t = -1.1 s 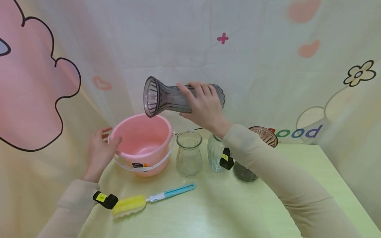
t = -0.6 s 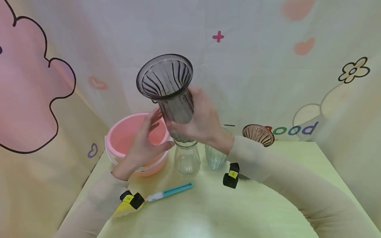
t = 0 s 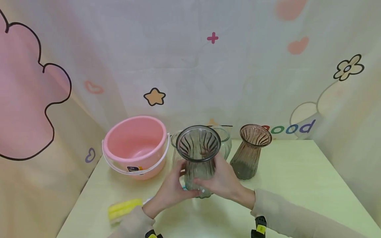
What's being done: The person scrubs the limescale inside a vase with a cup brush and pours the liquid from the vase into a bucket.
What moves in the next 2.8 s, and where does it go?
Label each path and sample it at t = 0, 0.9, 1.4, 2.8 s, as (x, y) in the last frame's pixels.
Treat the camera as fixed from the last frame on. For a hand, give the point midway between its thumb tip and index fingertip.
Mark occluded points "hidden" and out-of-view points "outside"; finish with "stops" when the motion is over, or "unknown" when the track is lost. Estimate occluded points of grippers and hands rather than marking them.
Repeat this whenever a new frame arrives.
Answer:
gray ribbed glass vase: (199, 163) (262, 183) (287, 167) (283, 147)
left hand: (198, 171) (235, 186) (219, 183) (207, 181)
right hand: (199, 160) (257, 179) (281, 163) (280, 144)

